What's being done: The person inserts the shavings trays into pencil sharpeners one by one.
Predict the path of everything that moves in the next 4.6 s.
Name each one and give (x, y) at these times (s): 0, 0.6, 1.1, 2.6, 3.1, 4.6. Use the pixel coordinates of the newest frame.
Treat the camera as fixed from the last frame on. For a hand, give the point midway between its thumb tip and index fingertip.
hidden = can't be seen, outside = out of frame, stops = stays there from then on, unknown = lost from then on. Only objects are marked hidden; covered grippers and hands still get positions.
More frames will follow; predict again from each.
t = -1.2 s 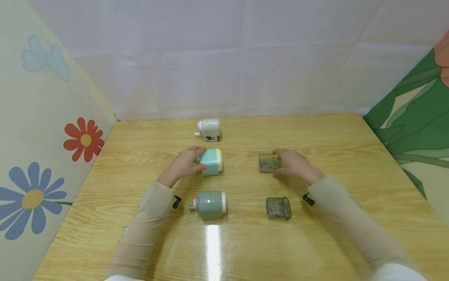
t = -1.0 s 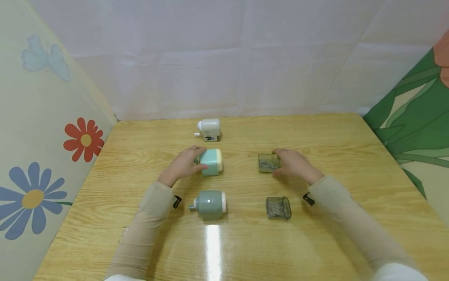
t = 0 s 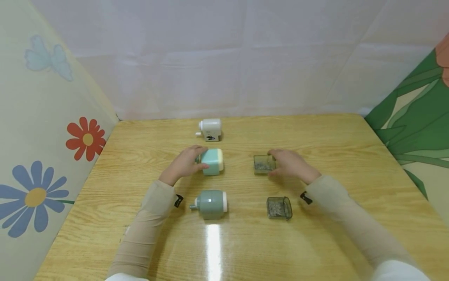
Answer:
translucent olive-green shavings tray: (264, 164) (258, 164) (254, 164) (241, 164) (238, 163) (232, 165)
right hand: (278, 164) (272, 165) (267, 165) (255, 164) (253, 164) (246, 166)

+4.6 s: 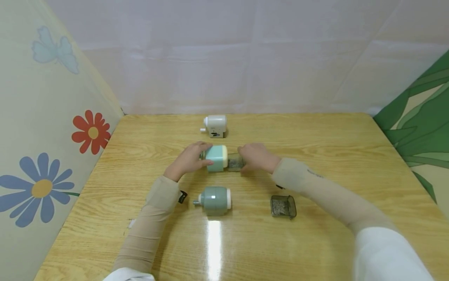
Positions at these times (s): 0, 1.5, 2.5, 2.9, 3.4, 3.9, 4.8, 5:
right hand: (250, 164) (246, 166) (242, 165) (241, 165) (240, 164) stops

